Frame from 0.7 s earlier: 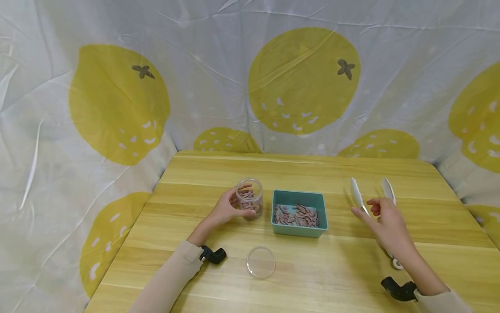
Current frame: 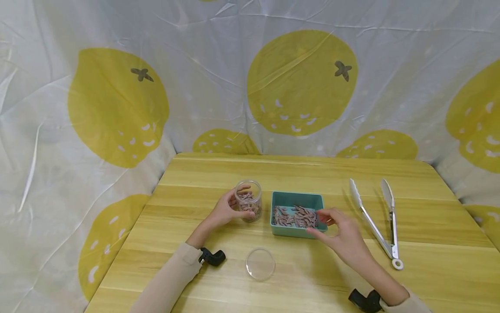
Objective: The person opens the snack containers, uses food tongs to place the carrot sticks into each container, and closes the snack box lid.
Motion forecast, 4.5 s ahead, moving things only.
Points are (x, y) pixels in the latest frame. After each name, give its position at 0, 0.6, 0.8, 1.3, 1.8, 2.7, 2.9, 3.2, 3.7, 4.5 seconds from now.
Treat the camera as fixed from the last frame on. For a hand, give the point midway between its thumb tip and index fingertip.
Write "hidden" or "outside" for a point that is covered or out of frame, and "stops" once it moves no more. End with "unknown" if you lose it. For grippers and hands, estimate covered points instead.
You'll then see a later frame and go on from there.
clear round plastic lid: (260, 264) (260, 264) (260, 264) (260, 264) (260, 264) (260, 264) (260, 264) (260, 264) (258, 258) (260, 215)
right hand: (307, 223) (274, 241) (268, 246) (260, 254) (257, 262) (254, 267) (254, 267) (254, 266) (253, 259) (255, 216)

